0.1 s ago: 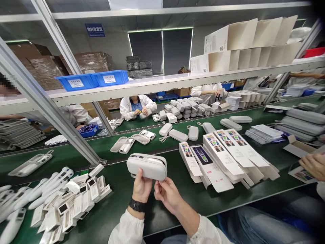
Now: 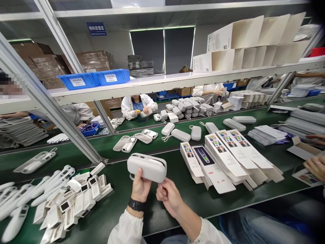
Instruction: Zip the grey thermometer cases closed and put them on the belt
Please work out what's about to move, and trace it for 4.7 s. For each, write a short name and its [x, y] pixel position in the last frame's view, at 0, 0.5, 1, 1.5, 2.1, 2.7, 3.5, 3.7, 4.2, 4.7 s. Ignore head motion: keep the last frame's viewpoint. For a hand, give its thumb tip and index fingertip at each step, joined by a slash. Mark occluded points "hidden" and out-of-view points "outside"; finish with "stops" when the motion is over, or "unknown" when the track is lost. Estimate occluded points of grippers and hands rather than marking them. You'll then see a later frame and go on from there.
grey zippered thermometer case: [147, 167] [142, 186] [146, 189] [122, 135] [140, 140] stops
grey zippered thermometer case: [146, 136] [146, 136] [146, 136] [146, 136] [151, 123] [136, 158] [132, 168] [132, 167] [133, 174] [143, 193]
left hand: [139, 167]/[142, 160] [149, 197]/[152, 175] [150, 207]/[150, 192] [126, 137]/[124, 140] [154, 138]/[156, 139] [136, 160]/[147, 157] [129, 169]/[137, 157] [130, 169]/[138, 157] [136, 178]/[133, 168] [146, 202]/[143, 188]
right hand: [161, 181]/[165, 189] [161, 183]/[167, 184] [157, 188]/[162, 190] [161, 146]/[163, 143] [164, 134]/[164, 137] [154, 170]/[152, 174] [148, 177]/[147, 182] [148, 178]/[147, 178] [157, 177]/[162, 183] [151, 183]/[158, 187]

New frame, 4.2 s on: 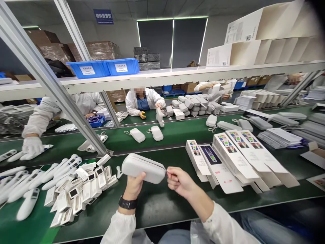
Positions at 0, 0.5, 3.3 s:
grey zippered thermometer case: [144, 168] [154, 188] [178, 136]
grey zippered thermometer case: [92, 143] [92, 143] [153, 151]
left hand: [143, 171]/[140, 162] [153, 196]/[150, 183] [142, 151]/[150, 146]
right hand: [165, 173]/[169, 178] [158, 178]/[165, 183] [161, 164]/[158, 166]

